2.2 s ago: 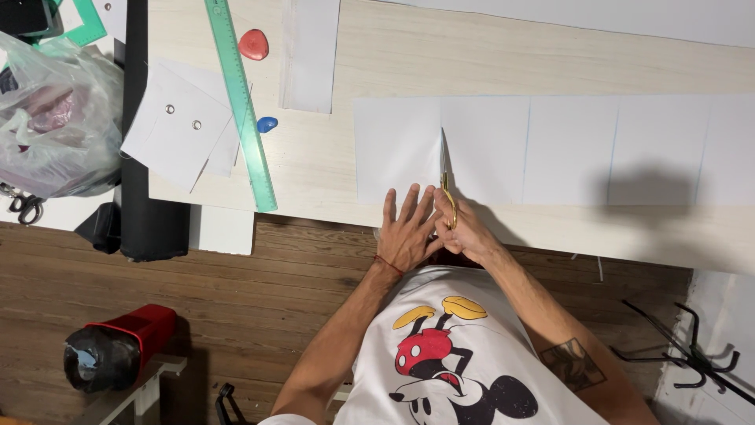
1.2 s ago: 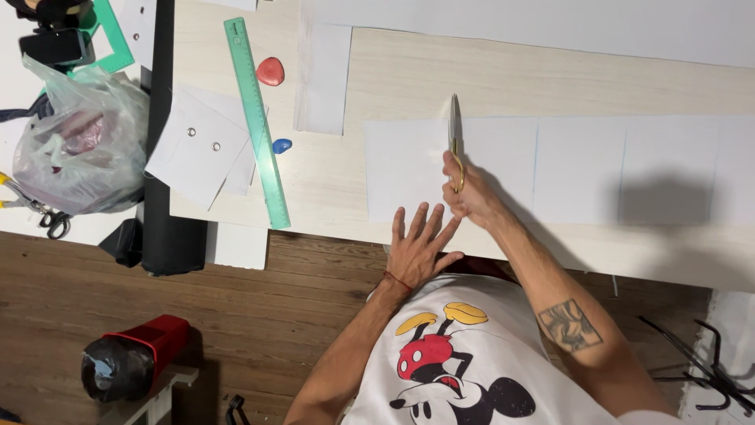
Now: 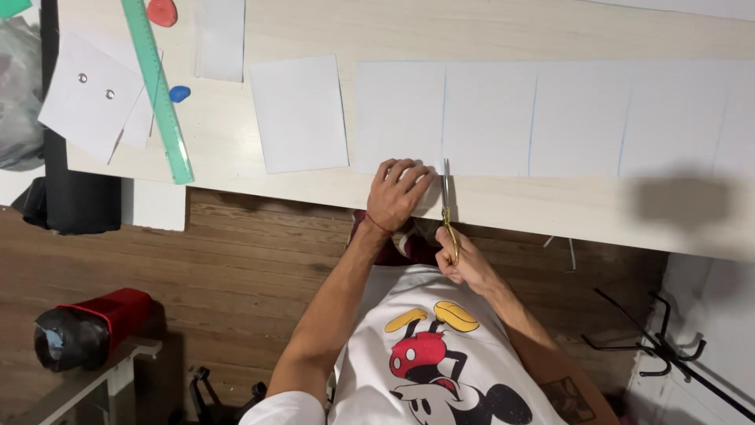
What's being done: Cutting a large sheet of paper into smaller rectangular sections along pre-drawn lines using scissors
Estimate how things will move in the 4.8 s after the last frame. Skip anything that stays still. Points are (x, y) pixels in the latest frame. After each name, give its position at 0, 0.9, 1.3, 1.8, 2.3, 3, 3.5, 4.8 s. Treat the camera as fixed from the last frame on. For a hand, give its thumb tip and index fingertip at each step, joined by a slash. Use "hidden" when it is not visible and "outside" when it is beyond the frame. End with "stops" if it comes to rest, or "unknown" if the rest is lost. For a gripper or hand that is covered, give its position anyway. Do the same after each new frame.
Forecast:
gold-handled scissors: (447, 213) (444, 213) (445, 208) (444, 200) (446, 188) (445, 175) (448, 172) (446, 144)
long white paper strip with blue lines: (554, 118) (535, 98) (539, 96) (545, 96) (553, 94) (560, 96) (579, 106) (558, 95)
left hand: (431, 178)/(432, 177) (427, 175)/(429, 172) (425, 177)/(430, 173) (425, 180)/(430, 175) (426, 180)/(430, 176) (427, 180)/(431, 177) (440, 201)/(443, 181) (450, 216)/(443, 180)
right hand: (443, 229)/(428, 240) (440, 229)/(426, 241) (441, 222)/(426, 237) (439, 216)/(425, 233) (440, 199)/(425, 222) (440, 183)/(425, 208) (448, 177)/(434, 206) (438, 152)/(433, 182)

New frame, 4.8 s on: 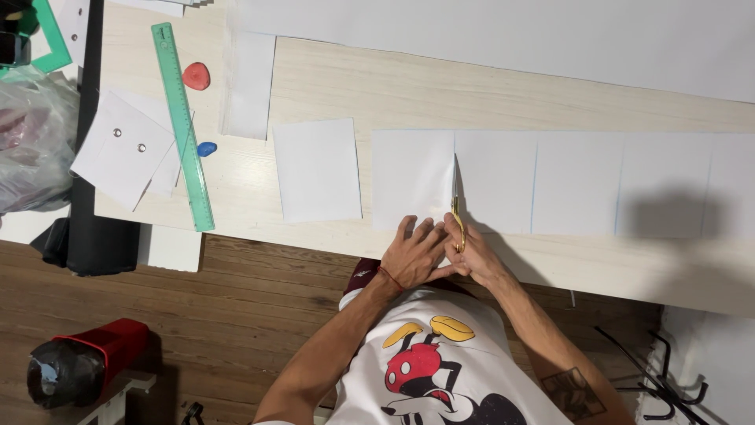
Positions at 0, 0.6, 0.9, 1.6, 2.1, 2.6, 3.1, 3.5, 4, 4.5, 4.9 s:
gold-handled scissors: (455, 202) (456, 183) (455, 170) (497, 187) (500, 179) (453, 171) (519, 238) (553, 291) (535, 270) (534, 266) (525, 269)
long white paper strip with blue lines: (563, 183) (563, 181) (562, 179) (553, 173) (553, 173) (553, 173) (553, 173) (679, 217) (729, 213) (718, 180) (727, 178)
white paper rectangle: hidden hidden (413, 180) (401, 180) (390, 125) (326, 161) (350, 126) (340, 131) stops
left hand: (459, 268)/(452, 233) (463, 267)/(452, 233) (464, 267)/(454, 232) (416, 235)/(420, 204) (398, 185)/(392, 187) (340, 223)/(349, 212) (391, 197)/(394, 186) (530, 238)/(527, 229) (532, 240)/(523, 240) stops
right hand: (449, 210)/(443, 237) (450, 189)/(442, 211) (448, 173)/(441, 197) (509, 200)/(485, 211) (526, 195)/(484, 208) (472, 178)/(443, 198) (506, 261)/(502, 273) (563, 305)/(544, 321) (530, 283)/(532, 323) (529, 281)/(530, 312) (526, 289)/(501, 304)

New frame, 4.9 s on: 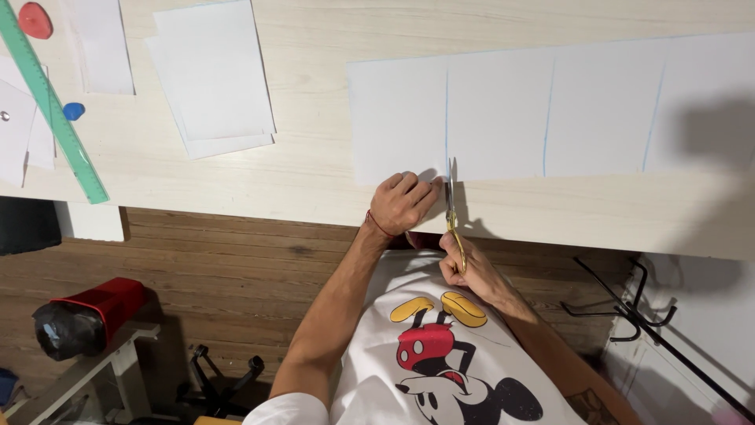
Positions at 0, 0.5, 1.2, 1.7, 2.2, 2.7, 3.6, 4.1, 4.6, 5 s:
gold-handled scissors: (452, 216) (451, 217) (451, 205) (450, 191) (449, 179) (448, 169) (446, 165) (443, 153) (445, 137) (445, 125)
long white paper strip with blue lines: (552, 112) (557, 117) (549, 121) (550, 118) (551, 119) (557, 119) (571, 121) (562, 119) (558, 117) (556, 115)
left hand: (439, 185)/(433, 191) (438, 190)/(433, 194) (438, 191)/(432, 197) (438, 193)/(432, 197) (440, 192)/(435, 193) (438, 189)/(434, 192) (449, 214)/(441, 185) stops
right hand: (450, 238)/(429, 255) (444, 238)/(431, 253) (447, 226)/(430, 244) (443, 211)/(431, 228) (446, 191)/(431, 211) (449, 180)/(433, 204) (443, 170)/(432, 195) (435, 161)/(431, 191) (437, 149)/(430, 177) (439, 135)/(431, 161)

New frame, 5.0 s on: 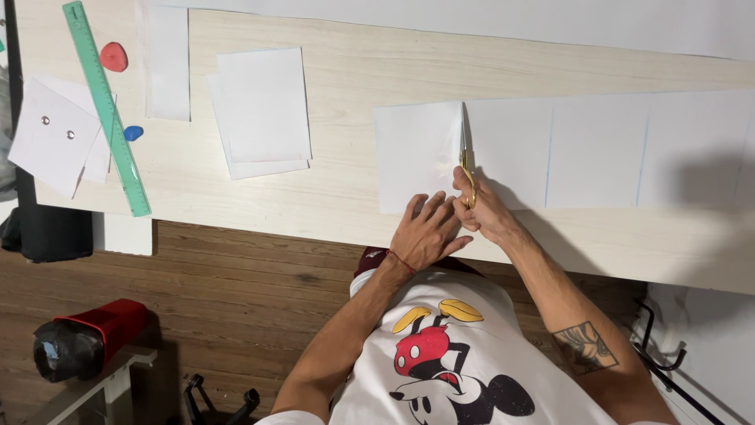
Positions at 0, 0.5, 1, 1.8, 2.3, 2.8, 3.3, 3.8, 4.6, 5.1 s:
gold-handled scissors: (465, 157) (465, 150) (464, 138) (509, 222) (513, 213) (490, 208) (529, 246) (548, 256) (555, 247) (542, 247)
long white paper strip with blue lines: (565, 151) (565, 152) (585, 152) (616, 155) (616, 155) (616, 155) (616, 155) (684, 158) (689, 155) (678, 154)
white paper rectangle: (257, 123) (257, 123) (257, 123) (257, 123) (257, 123) (257, 123) (320, 114) (313, 117) stops
white paper rectangle: (264, 105) (264, 105) (264, 105) (264, 105) (264, 105) (264, 105) (326, 105) stops
white paper rectangle: hidden hidden (416, 159) (395, 171) (388, 152) (278, 115) (328, 104) stops
left hand: (472, 238)/(462, 211) (472, 237)/(463, 210) (470, 238)/(463, 209) (381, 204)/(344, 160) (353, 175)/(345, 177) (260, 143)/(213, 126) (330, 148)/(309, 135) (526, 219)/(527, 214) (550, 219)/(541, 220) (546, 219)/(537, 220)
right hand: (460, 165)/(451, 188) (462, 158)/(451, 181) (458, 145)/(451, 169) (521, 233)/(501, 251) (522, 227)/(504, 243) (499, 221)/(480, 238) (515, 272)/(503, 299) (548, 269)/(535, 295) (548, 257)/(558, 310) (537, 264)/(526, 291)

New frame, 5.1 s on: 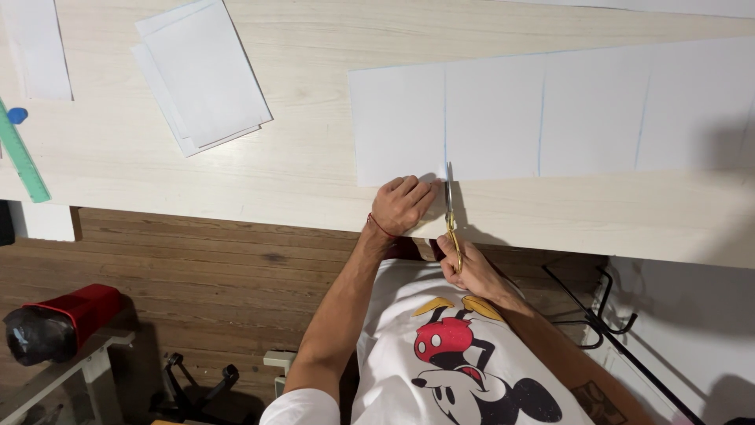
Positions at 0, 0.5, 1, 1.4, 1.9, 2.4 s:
gold-handled scissors: (451, 218) (450, 216) (450, 201) (448, 194) (450, 183) (448, 173)
right hand: (443, 237)/(436, 264) (447, 237)/(434, 254) (448, 218)/(435, 238) (443, 207)/(429, 227) (448, 195)/(429, 216) (448, 182)/(428, 208)

